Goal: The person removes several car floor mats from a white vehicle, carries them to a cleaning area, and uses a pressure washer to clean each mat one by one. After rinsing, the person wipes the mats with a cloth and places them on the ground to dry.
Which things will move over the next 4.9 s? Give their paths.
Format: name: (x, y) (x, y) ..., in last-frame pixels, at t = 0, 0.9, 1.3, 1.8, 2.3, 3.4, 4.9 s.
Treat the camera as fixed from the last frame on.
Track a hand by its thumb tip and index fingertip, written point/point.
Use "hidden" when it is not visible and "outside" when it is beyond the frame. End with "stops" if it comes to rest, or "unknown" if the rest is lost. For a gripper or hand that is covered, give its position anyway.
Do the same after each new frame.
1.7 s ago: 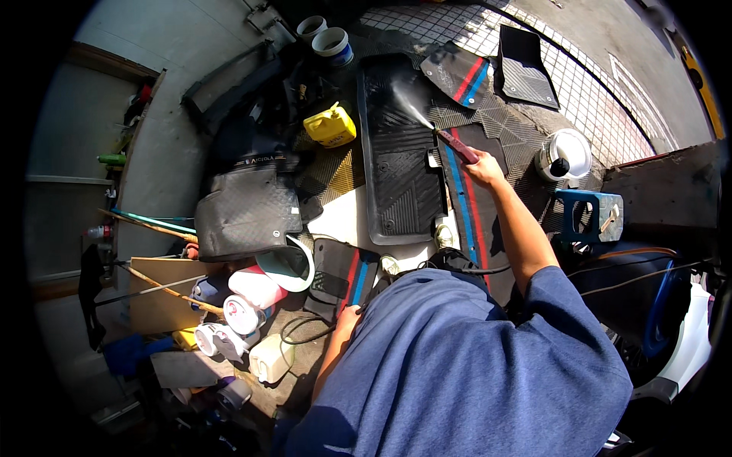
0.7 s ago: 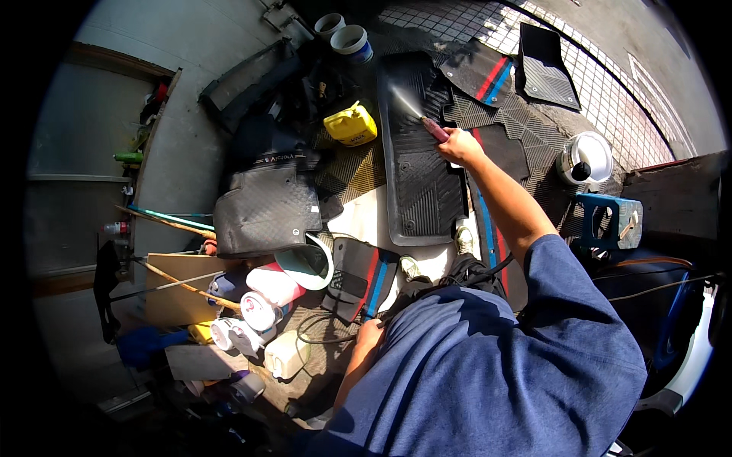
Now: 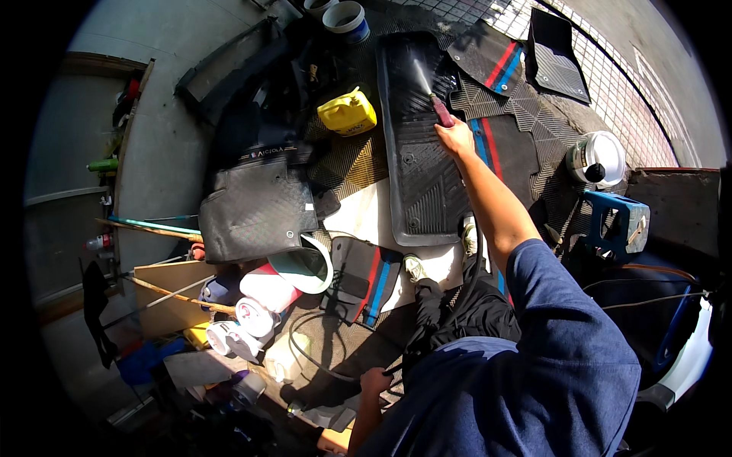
red pressure washer spray gun: (443, 113) (498, 217) (516, 241) (522, 262) (521, 284) (502, 339) (496, 366)
black pressure washer hose: (440, 326) (407, 340) (399, 338) (400, 342) (395, 345) (382, 331) (383, 309)
left hand: (393, 377)/(388, 376) (346, 361)/(338, 354) (336, 360)/(331, 359) (335, 361)/(330, 359) (332, 360)/(327, 357) (326, 313)/(322, 311) (290, 279)/(286, 281)
right hand: (436, 126)/(445, 118) (492, 233)/(501, 218) (509, 254)/(517, 246) (514, 265)/(518, 262) (515, 289)/(519, 285) (495, 345)/(500, 341) (508, 370)/(501, 366)

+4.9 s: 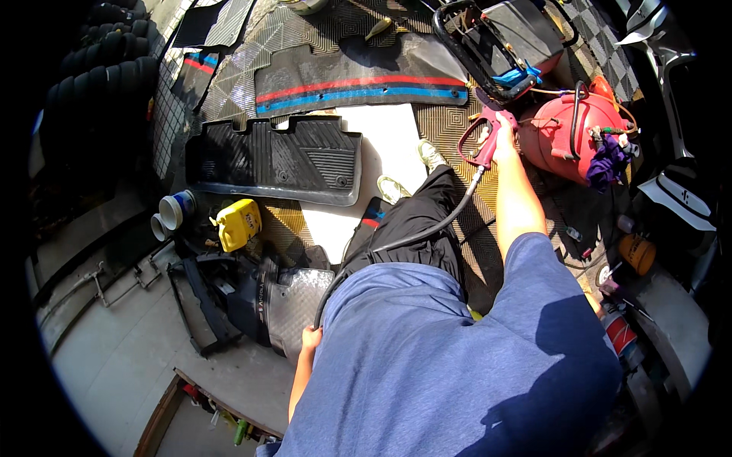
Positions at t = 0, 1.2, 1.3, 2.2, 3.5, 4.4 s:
red pressure washer spray gun: (486, 129) (460, 116) (462, 119) (472, 118) (458, 146) (444, 141)
black pressure washer hose: (395, 244) (372, 241) (372, 241) (388, 224) (375, 233) (371, 239)
left hand: (322, 327)/(324, 330) (326, 338)/(328, 344) (325, 338)/(327, 343) (350, 331)/(350, 336) (345, 338)/(348, 342) (349, 344)/(352, 348)
right hand: (497, 112)/(489, 122) (473, 103)/(461, 111) (475, 110)/(463, 116) (490, 103)/(473, 112) (474, 132)/(458, 123) (462, 125)/(442, 117)

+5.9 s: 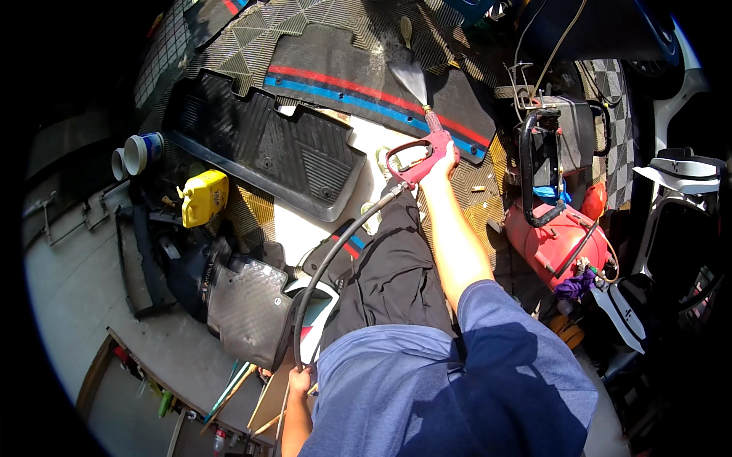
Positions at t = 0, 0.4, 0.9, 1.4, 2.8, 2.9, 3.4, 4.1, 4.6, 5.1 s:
red pressure washer spray gun: (429, 151) (425, 170) (410, 102) (396, 147) (363, 119) (349, 116) (283, 101) (281, 37) outside outside
black pressure washer hose: (329, 256) (336, 282) (322, 241) (333, 274) (335, 265) (330, 264) (287, 248) (262, 198) (235, 121) (198, 49)
left hand: (309, 368)/(310, 368) (321, 384)/(320, 385) (326, 366)/(325, 370) (337, 388)/(336, 390) (346, 370)/(346, 373) (341, 369)/(340, 371) (276, 348)/(277, 351) (239, 305)/(243, 309) (194, 233)/(195, 240) (147, 143)/(150, 146)
right hand: (455, 142)/(438, 134) (452, 154)/(430, 153) (436, 87)/(416, 91) (420, 126)/(398, 128) (382, 91)/(362, 102) (368, 85)/(350, 99) (300, 70)/(283, 88) (302, 7)/(285, 26) outside unknown

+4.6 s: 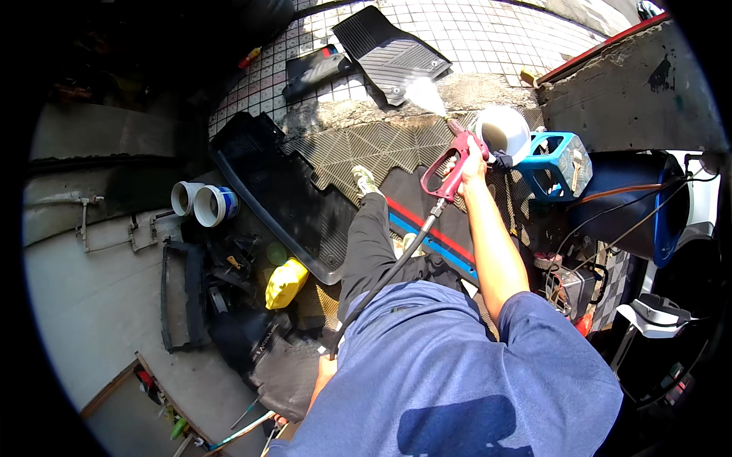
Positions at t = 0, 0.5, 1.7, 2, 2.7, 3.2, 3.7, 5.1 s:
red pressure washer spray gun: (456, 158) (400, 58) (405, 21) (403, 30) (374, 34) (378, 34) (405, 53) (355, 28)
black pressure washer hose: (382, 282) (358, 200) (386, 109) (389, 103) (309, 111) (310, 80) hidden (347, 154)
small black floor mat with red and blue stripes: (318, 71) (318, 71) (318, 71) (318, 71) (318, 71) (319, 80) (328, 87) (320, 81)
left hand: (340, 360)/(340, 364) (307, 284)/(309, 287) (331, 207)/(333, 205) (325, 192)/(327, 188) (250, 138)/(251, 141) (295, 73)/(293, 69) (310, 82)/(303, 73) (298, 165)/(302, 174)
right hand: (474, 138)/(458, 149) (413, 36)/(401, 51) (410, 7)/(407, 18) (409, 15)/(402, 24) (381, 23)/(373, 32) (385, 19)/(378, 35) (411, 36)/(403, 52) (362, 12)/(355, 26)

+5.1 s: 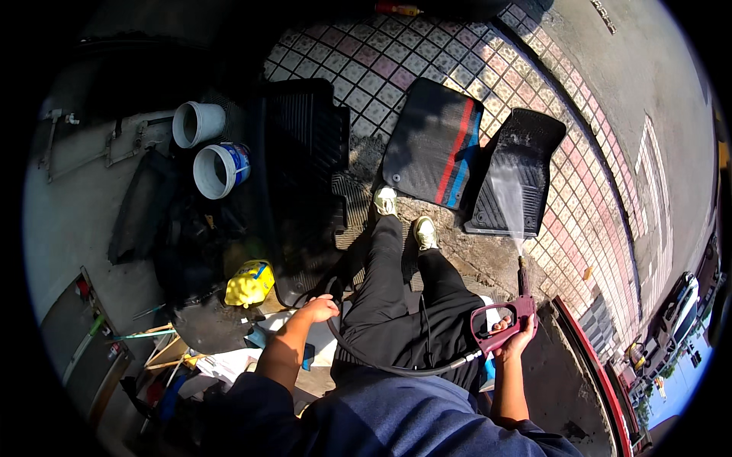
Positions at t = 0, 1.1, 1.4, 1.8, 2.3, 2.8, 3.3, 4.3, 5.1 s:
red pressure washer spray gun: (509, 320) (479, 243) (479, 250) (436, 273) (456, 240) (410, 275) (438, 239) (485, 261) (364, 332)
black pressure washer hose: (383, 367) (373, 316) (367, 318) (340, 324) (358, 312) (315, 322) (333, 307) (396, 350) (448, 415)
left hand: (339, 310)/(337, 310) (333, 382)/(324, 378) (329, 382)/(320, 377) (310, 383)/(304, 380) (322, 383)/(317, 377) (292, 381)/(289, 380) (307, 378)/(302, 376) (345, 375)/(341, 377) (440, 419)/(438, 416)
right hand: (535, 312)/(511, 320) (503, 235)/(483, 238) (505, 242)/(481, 242) (466, 262)/(446, 263) (487, 234)/(462, 234) (439, 264)/(418, 266) (467, 232)/(438, 237) (508, 242)/(494, 248) (343, 338)/(338, 323)

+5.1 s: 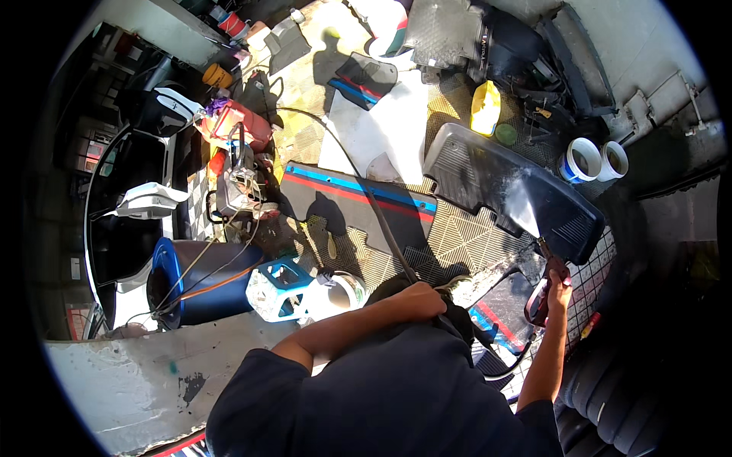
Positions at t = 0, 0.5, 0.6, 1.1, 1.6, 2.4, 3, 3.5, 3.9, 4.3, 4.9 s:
red pressure washer spray gun: (548, 283) (474, 264) (455, 260) (407, 201) (386, 131) (370, 6) (334, 15) (306, 7) (291, 8) (259, 55) (222, 132)
black pressure washer hose: (452, 328) (419, 307) (412, 303) (379, 272) (325, 222) (275, 135) (291, 157) (316, 113) (306, 117) (294, 188) (238, 164)
left hand: (434, 313)/(432, 309) (392, 296)/(397, 290) (385, 293)/(387, 288) (360, 280)/(358, 281) (365, 229)/(365, 231) (317, 116)/(318, 116) (266, 112)/(264, 117) (260, 164)/(267, 171) (271, 169)/(273, 171) (243, 130)/(246, 141) (228, 128)/(237, 133)
right hand: (558, 272)/(561, 270) (473, 247)/(479, 266) (455, 239)/(460, 260) (405, 183)/(410, 198) (383, 120)/(393, 131) outside/(372, 5) (319, 8)/(324, 17) outside/(299, 8) outside/(285, 7) (263, 44)/(268, 49) (220, 121)/(225, 124)

